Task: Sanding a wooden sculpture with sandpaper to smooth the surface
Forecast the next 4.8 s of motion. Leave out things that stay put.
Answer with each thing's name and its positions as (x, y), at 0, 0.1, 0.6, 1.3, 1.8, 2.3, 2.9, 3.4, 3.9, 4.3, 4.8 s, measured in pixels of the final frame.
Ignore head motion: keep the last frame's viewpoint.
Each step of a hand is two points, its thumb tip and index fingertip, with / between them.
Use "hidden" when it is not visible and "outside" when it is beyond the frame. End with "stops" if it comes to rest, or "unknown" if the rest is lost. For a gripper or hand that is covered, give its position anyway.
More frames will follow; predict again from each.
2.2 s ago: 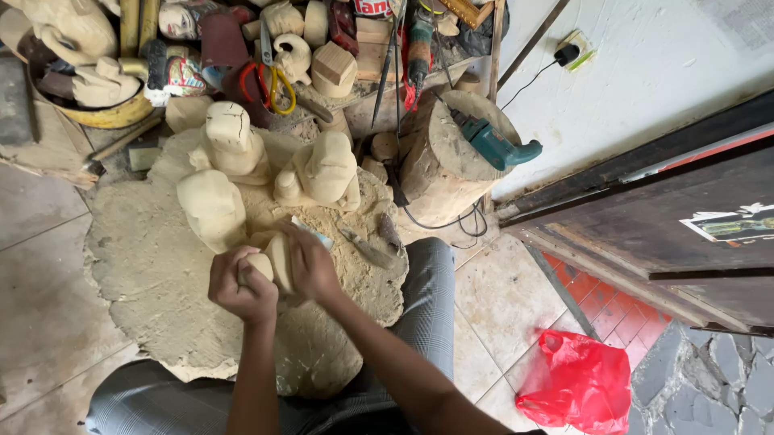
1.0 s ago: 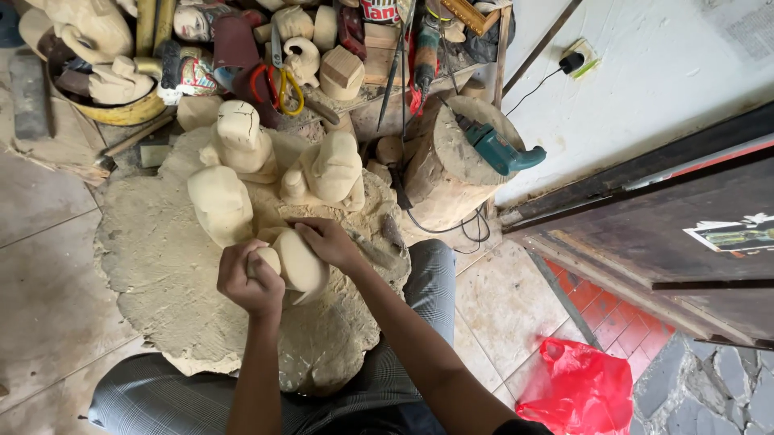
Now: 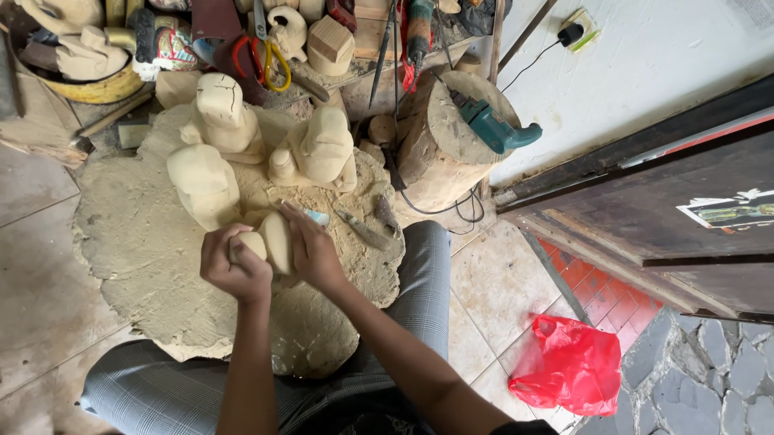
pale wooden seated figure with carved face: (269, 244) (270, 244) (285, 244) (282, 250) (275, 247) (273, 247) (269, 248) (263, 249) (262, 246) (264, 243) (283, 243)
folded reddish-brown speckled sandpaper: (278, 208) (282, 208) (298, 209) (312, 200) stops
dark brown sandpaper piece: (385, 211) (385, 211) (385, 211) (379, 209) (319, 228) (308, 224) (294, 222) (299, 239) (276, 230) (268, 214) hidden
left hand: (232, 240)/(249, 232) (232, 240)/(248, 232) (241, 238)/(256, 230) (234, 242)/(249, 234) (231, 240)/(249, 234) (229, 241)/(247, 235) (230, 239)/(246, 233) (229, 242)/(245, 235) (231, 241)/(248, 232) (248, 234)/(262, 225) (269, 224)/(279, 217)
right hand: (293, 226)/(280, 208) (300, 243)/(289, 219) (318, 215)/(312, 209) (361, 214)/(368, 206) (315, 220)/(321, 206) (312, 219)/(311, 220) (284, 223)/(290, 219) (292, 239)/(291, 223) (285, 245)/(276, 222) (276, 224)/(265, 213) (289, 211)/(278, 205)

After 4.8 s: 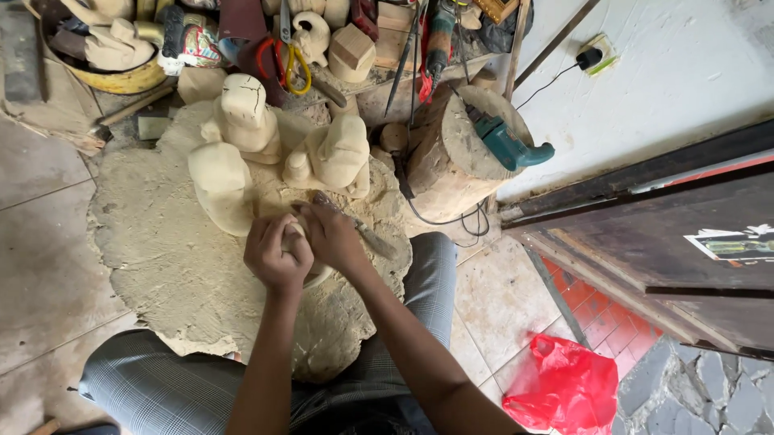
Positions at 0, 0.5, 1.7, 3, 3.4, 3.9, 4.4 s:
pale wooden seated figure with carved face: (298, 245) (306, 242) (311, 253) (321, 246) (313, 242) (317, 238) (310, 231)
dark brown sandpaper piece: hidden hidden (339, 248) hidden (340, 233) (340, 226) (341, 233)
left hand: (286, 225)/(296, 219) (298, 220)/(306, 218) (319, 220)/(319, 215) (305, 208)/(323, 214) (284, 216)/(304, 217) (298, 233)/(314, 227) (307, 251)/(301, 200)
right hand: (305, 214)/(295, 207) (316, 212)/(309, 209) (339, 264)/(338, 244) (346, 281)/(343, 263) (339, 245)/(339, 231) (341, 234)/(341, 218) (346, 238)/(345, 225)

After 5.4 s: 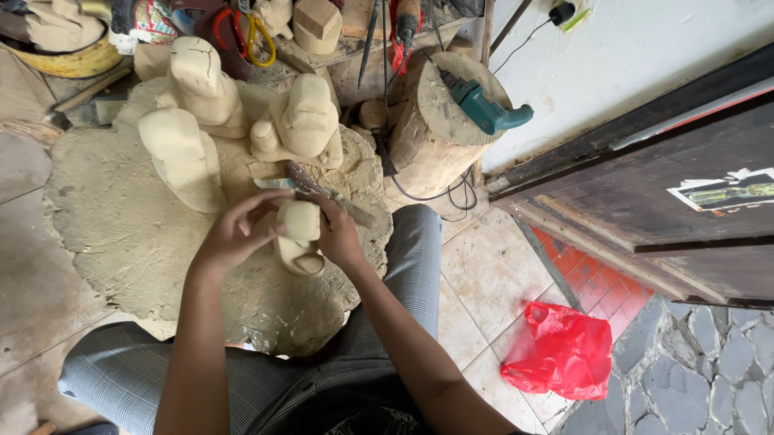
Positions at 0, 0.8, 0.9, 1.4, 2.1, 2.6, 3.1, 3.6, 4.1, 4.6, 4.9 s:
pale wooden seated figure with carved face: (298, 232) (269, 209) (270, 208) (282, 211) (196, 232) (152, 248) (169, 211) (183, 168) (174, 175) stops
pale wooden figure with smooth blocky head: (181, 155) (181, 155) (181, 155) (181, 155) (181, 155) (214, 152) (268, 193) (252, 180) (252, 185) (255, 206) (266, 207)
dark brown sandpaper piece: hidden (329, 195) (332, 196) (323, 197) (225, 127) (249, 123) (288, 138) (265, 131) (259, 143) (280, 193) (286, 181)
left hand: (289, 234)/(292, 198) (274, 208)/(243, 180) (272, 201)/(244, 178) (284, 203)/(262, 178) (91, 232)/(124, 180) (60, 251)/(90, 212) (121, 181)/(131, 161) (167, 125)/(177, 121) (147, 133)/(170, 140) (134, 137)/(144, 123) (183, 169)/(170, 139)
right hand: (318, 213)/(310, 195) (334, 200)/(328, 182) (331, 199)/(327, 175) (297, 220)/(310, 177) (205, 151)/(203, 95) (212, 147)/(235, 103) (257, 150)/(288, 134) (234, 152)/(266, 133) (226, 153)/(257, 129) (248, 207)/(262, 164) (272, 215)/(249, 143)

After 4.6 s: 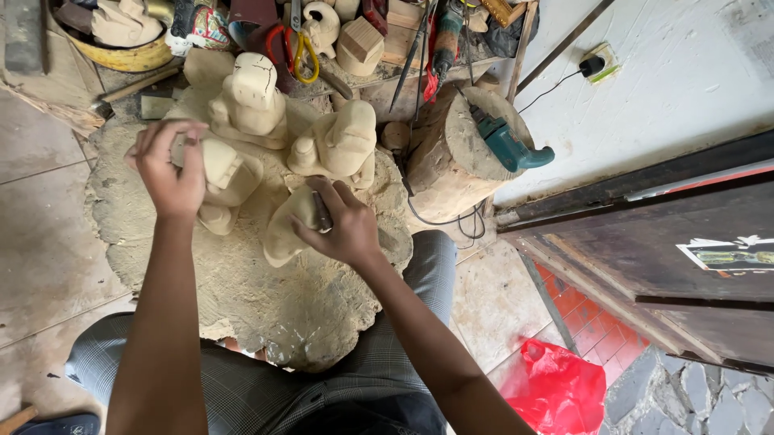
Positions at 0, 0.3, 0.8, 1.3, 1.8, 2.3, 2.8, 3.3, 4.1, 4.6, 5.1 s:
pale wooden figure with smooth blocky head: (296, 221) (312, 225) (297, 236) (290, 224) (292, 221) stops
dark brown sandpaper piece: (322, 211) (334, 202) (323, 200) (330, 209) (316, 227) (316, 222) stops
left hand: (188, 140)/(199, 128) (240, 180)/(233, 151) (312, 257)/(295, 207) (300, 229)/(270, 200) (297, 199)/(306, 193) (286, 203)/(300, 198) (284, 205)/(300, 193) (283, 209)/(298, 193) (287, 212)/(299, 196) stops
right hand: (289, 221)/(309, 181) (314, 232)/(307, 163) (309, 238)/(295, 181) (332, 214)/(339, 195) (318, 233)/(310, 216) (319, 231)/(311, 222) (310, 219)/(301, 211) (314, 222)/(304, 214) (309, 225)/(316, 218) (309, 219)/(302, 225) (309, 215)/(298, 214)

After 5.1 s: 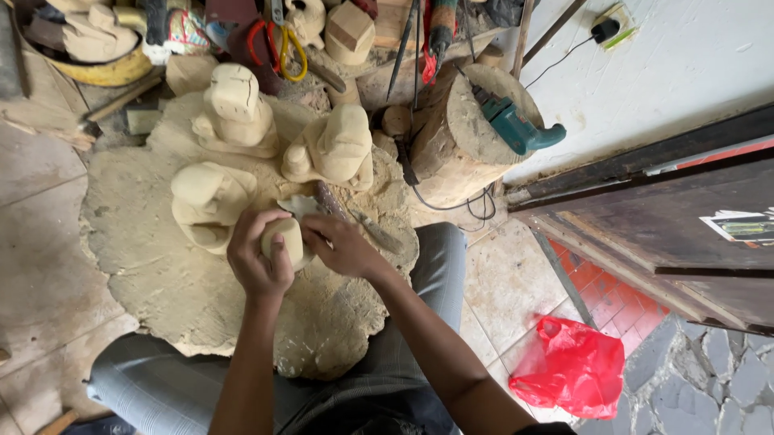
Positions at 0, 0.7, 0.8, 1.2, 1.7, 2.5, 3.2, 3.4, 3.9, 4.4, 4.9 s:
dark brown sandpaper piece: (310, 234) (309, 235) (313, 239) (310, 237) (309, 232) (313, 237) (308, 227) (316, 236) (302, 221) (304, 213) (312, 241)
left hand: (279, 235)/(290, 218) (279, 236)/(290, 218) (281, 237)/(291, 219) (283, 241)/(290, 220) (284, 239)/(291, 219) (281, 236)/(290, 218) (282, 241)/(289, 219) (281, 241)/(288, 219) (281, 241)/(288, 221) (280, 239)/(290, 220) (272, 241)/(273, 218)
right hand: (303, 233)/(292, 232) (310, 240)/(303, 248) (308, 241)/(304, 250) (311, 239)/(308, 255) (304, 230)/(309, 247) (313, 234)/(308, 247) (302, 228)/(293, 221) (317, 238)/(307, 242) (300, 223)/(294, 229) (298, 211)/(297, 206) (309, 244)/(300, 225)

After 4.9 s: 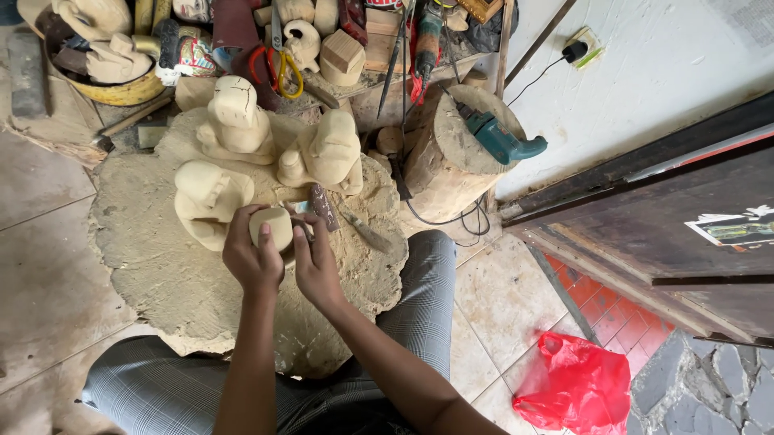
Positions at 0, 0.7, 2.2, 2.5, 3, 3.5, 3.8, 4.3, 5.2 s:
pale wooden figure with smooth blocky head: (272, 230) (268, 228) (269, 226) (269, 230) (268, 231) (276, 232) (284, 235) (286, 248) (301, 252)
dark brown sandpaper piece: (301, 227) (286, 209) (281, 198) (289, 215) (283, 201) (325, 241) (326, 230) (323, 226) (368, 218)
left hand: (264, 226)/(267, 209) (255, 229)/(264, 210) (247, 231)/(266, 210) (250, 230)/(265, 210) (249, 233)/(263, 211) (240, 229)/(263, 210) (255, 222)/(268, 215) (259, 241)/(272, 223) (316, 247)/(315, 225)
right hand: (298, 228)/(291, 214) (291, 229)/(281, 198) (285, 212)/(271, 191) (290, 238)/(279, 207) (287, 220)/(275, 197) (355, 239)/(337, 229) (351, 226)/(334, 222) (351, 224)/(332, 225) (386, 218)/(376, 221)

